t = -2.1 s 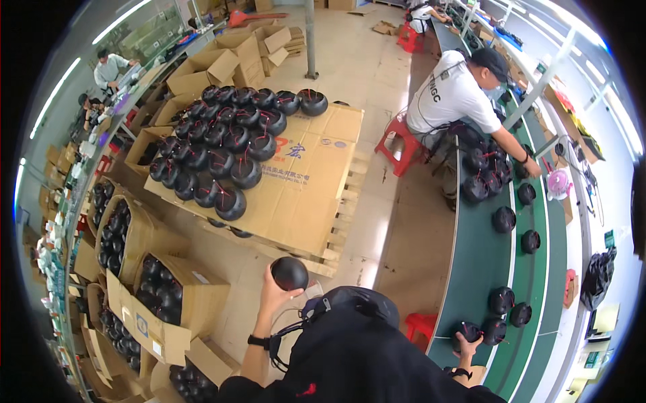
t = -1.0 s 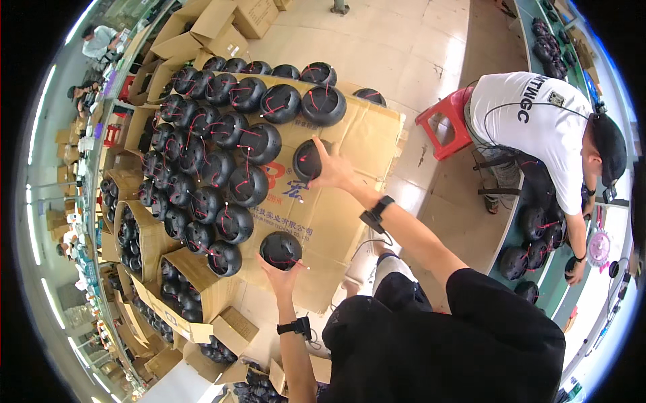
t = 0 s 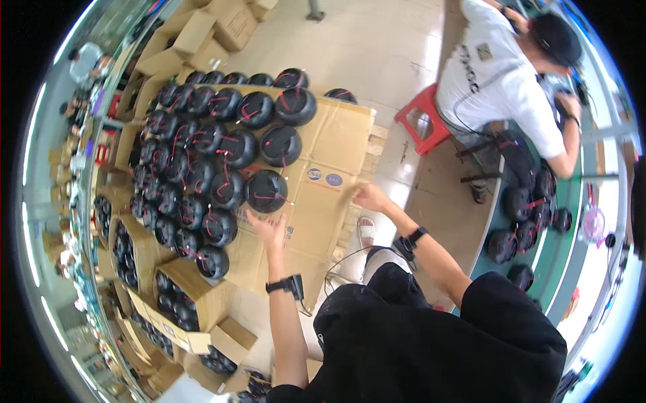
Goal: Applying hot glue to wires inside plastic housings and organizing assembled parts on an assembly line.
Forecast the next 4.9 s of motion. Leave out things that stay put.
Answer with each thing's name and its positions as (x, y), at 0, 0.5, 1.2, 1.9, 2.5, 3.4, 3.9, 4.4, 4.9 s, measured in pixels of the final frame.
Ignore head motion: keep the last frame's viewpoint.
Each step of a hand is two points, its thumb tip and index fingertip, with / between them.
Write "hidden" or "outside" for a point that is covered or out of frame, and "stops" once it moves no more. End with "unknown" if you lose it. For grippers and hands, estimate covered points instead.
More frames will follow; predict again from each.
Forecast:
round black plastic housing with wires: (483, 347) (483, 347) (483, 347) (483, 347) (483, 347) (295, 289) (244, 269) (239, 268) (240, 265)
round black plastic housing with wires: (467, 365) (467, 365) (467, 365) (465, 367) (469, 364) (457, 353) (260, 237) (246, 230) (251, 226)
left hand: (282, 216)/(249, 211) (286, 261)/(277, 238) (404, 302)/(409, 291) (374, 307)/(366, 299) (471, 346)/(497, 337) (311, 296)/(277, 272) (265, 275)/(226, 264) (261, 274)/(226, 267) (262, 285)/(243, 277)
right hand: (350, 202)/(352, 197) (407, 278)/(408, 279) (452, 371)/(459, 376) (457, 364)/(470, 374) (457, 363)/(473, 369) (454, 353)/(470, 351) (265, 246)/(281, 201) (258, 238)/(277, 204) (309, 260)/(311, 242)

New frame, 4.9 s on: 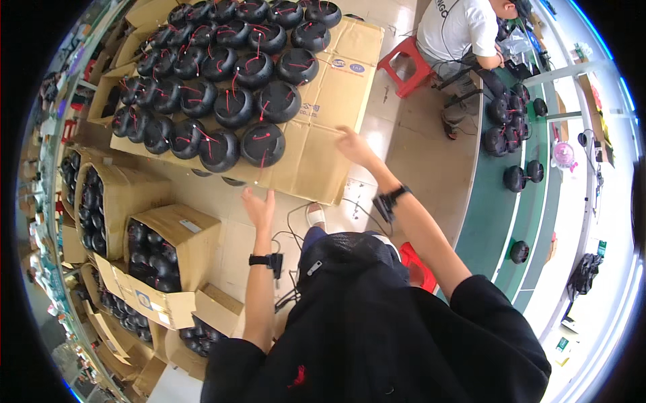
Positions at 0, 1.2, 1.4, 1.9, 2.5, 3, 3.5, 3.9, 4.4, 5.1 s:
left hand: (272, 191)/(247, 186) (300, 184)/(301, 164) (289, 183)/(293, 162) (285, 186)/(298, 161) (275, 122)/(299, 109) (318, 131)/(312, 105) (322, 133)/(314, 102) (321, 131)/(314, 101) (295, 125)/(301, 104) (300, 141)/(314, 114)
right hand: (335, 145)/(336, 129) (437, 227)/(434, 223) (436, 245)/(433, 240) (419, 331)/(418, 324) (338, 347)/(335, 342) (334, 350)/(331, 346) (335, 348)/(330, 345) (330, 350)/(327, 346) (347, 350)/(346, 346) (381, 342)/(382, 337)

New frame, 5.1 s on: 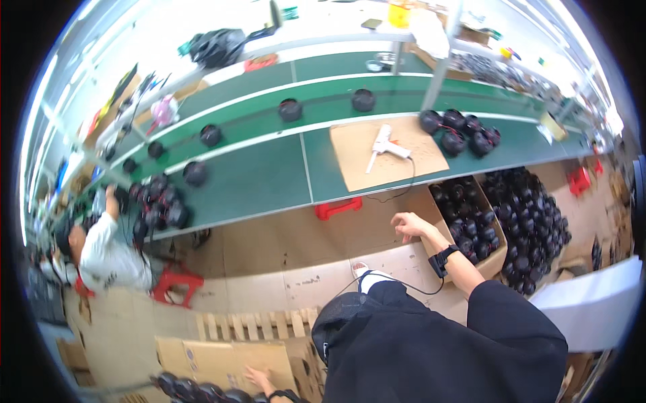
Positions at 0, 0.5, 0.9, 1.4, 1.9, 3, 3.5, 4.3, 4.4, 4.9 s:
round black plastic housing with wires: (363, 100) (363, 100) (363, 100) (363, 100) (366, 107) (331, 153) stops
white hot glue gun: (385, 144) (385, 144) (385, 144) (385, 144) (389, 147) (368, 147) (343, 155) stops
left hand: (268, 369)/(243, 367) (373, 253)/(366, 247) (400, 165)/(398, 149) (359, 125)/(352, 105) (368, 117)/(351, 99) (320, 159)/(321, 153) (322, 155)/(322, 152) (323, 154)/(323, 151) (321, 156)/(321, 153) (320, 165)/(319, 159)
right hand: (398, 229)/(394, 228) (345, 237)/(330, 234) (378, 163)/(360, 169) (391, 170)/(395, 156) (398, 175)/(399, 160) (382, 168)/(382, 165) (362, 168)/(360, 165) (363, 165)/(361, 161) stops

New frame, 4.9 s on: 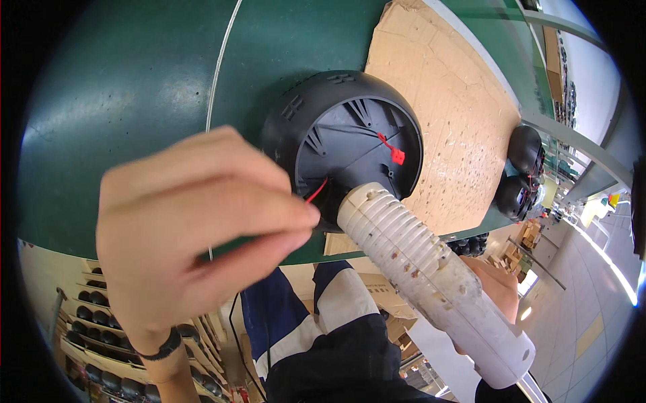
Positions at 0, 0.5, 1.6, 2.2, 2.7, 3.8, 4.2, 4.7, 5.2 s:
round black plastic housing with wires: (343, 149) (349, 150) (347, 173) (343, 154) (61, 112) stops
round black plastic housing with wires: hidden hidden hidden hidden hidden outside (495, 171) (376, 205) (399, 206)
white hot glue gun: (437, 282) (442, 285) (453, 262) (469, 261) (478, 263) (467, 252) (470, 252) (474, 283) (461, 302)
left hand: (285, 227)/(300, 210) (301, 266)/(289, 236) (418, 121)/(428, 112) (316, 204)/(350, 181) (280, 244)/(306, 83) (495, 21)/outside (430, 209)/(462, 87) (401, 235)/(435, 200) (431, 215)/(448, 205)
right hand: (434, 305)/(445, 285) (438, 321)/(445, 288) (445, 296)/(461, 268) (451, 296)/(465, 272) (467, 304)/(474, 272) (446, 280)/(435, 257) (446, 275)/(441, 264) (442, 317)/(428, 301) (438, 332)/(443, 309)

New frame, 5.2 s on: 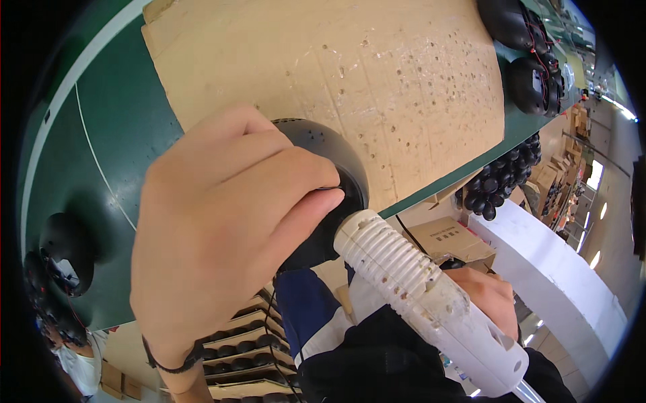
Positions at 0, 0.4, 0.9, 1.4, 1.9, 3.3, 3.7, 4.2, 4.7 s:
round black plastic housing with wires: (303, 191) (311, 187) (314, 192) (294, 192) (292, 194) (253, 206) (246, 208) (280, 198) (273, 194)
white hot glue gun: (431, 302) (440, 298) (434, 299) (445, 299) (450, 303) (416, 302) (427, 297) (432, 292) (456, 280)
left hand: (304, 202)/(308, 182) (289, 196)/(297, 178) (289, 182)/(310, 152) (275, 265)/(271, 276) (282, 278)/(275, 279) (290, 292)/(283, 286) (292, 299)/(283, 290) (229, 281)/(216, 268) (249, 303)/(202, 261)
right hand: (438, 324)/(439, 295) (440, 326)/(445, 297) (439, 331)/(446, 299) (447, 330)/(451, 301) (451, 333)/(454, 304) (333, 288)/(333, 228) (366, 296)/(370, 234) (364, 272)/(375, 213) (392, 261)/(405, 200)

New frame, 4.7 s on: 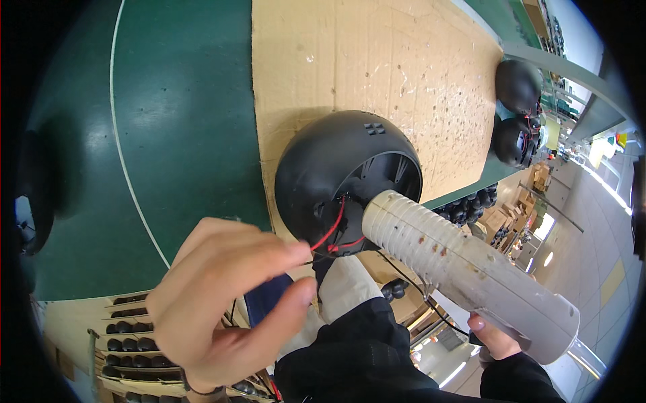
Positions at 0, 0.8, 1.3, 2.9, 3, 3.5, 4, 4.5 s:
round black plastic housing with wires: hidden hidden hidden (350, 175) (362, 172) (371, 172) (382, 168) (377, 170)
white hot glue gun: (469, 274) (469, 201) (468, 221) (457, 276) (456, 284) (440, 291) (446, 292) (446, 289)
left hand: (300, 292)/(287, 237) (184, 256)/(65, 236) (92, 235)/(69, 211) (367, 267)/(385, 247) (363, 271)/(390, 256) (372, 190)/(378, 165) (375, 210)/(384, 188) (365, 290)/(378, 274)
right hand: (424, 258)/(429, 212) (455, 260)/(447, 238) (460, 262)/(461, 219) (460, 303)/(447, 284) (458, 303)/(455, 282) (447, 307)/(452, 284) (447, 310)/(453, 292) (450, 311)/(455, 293)

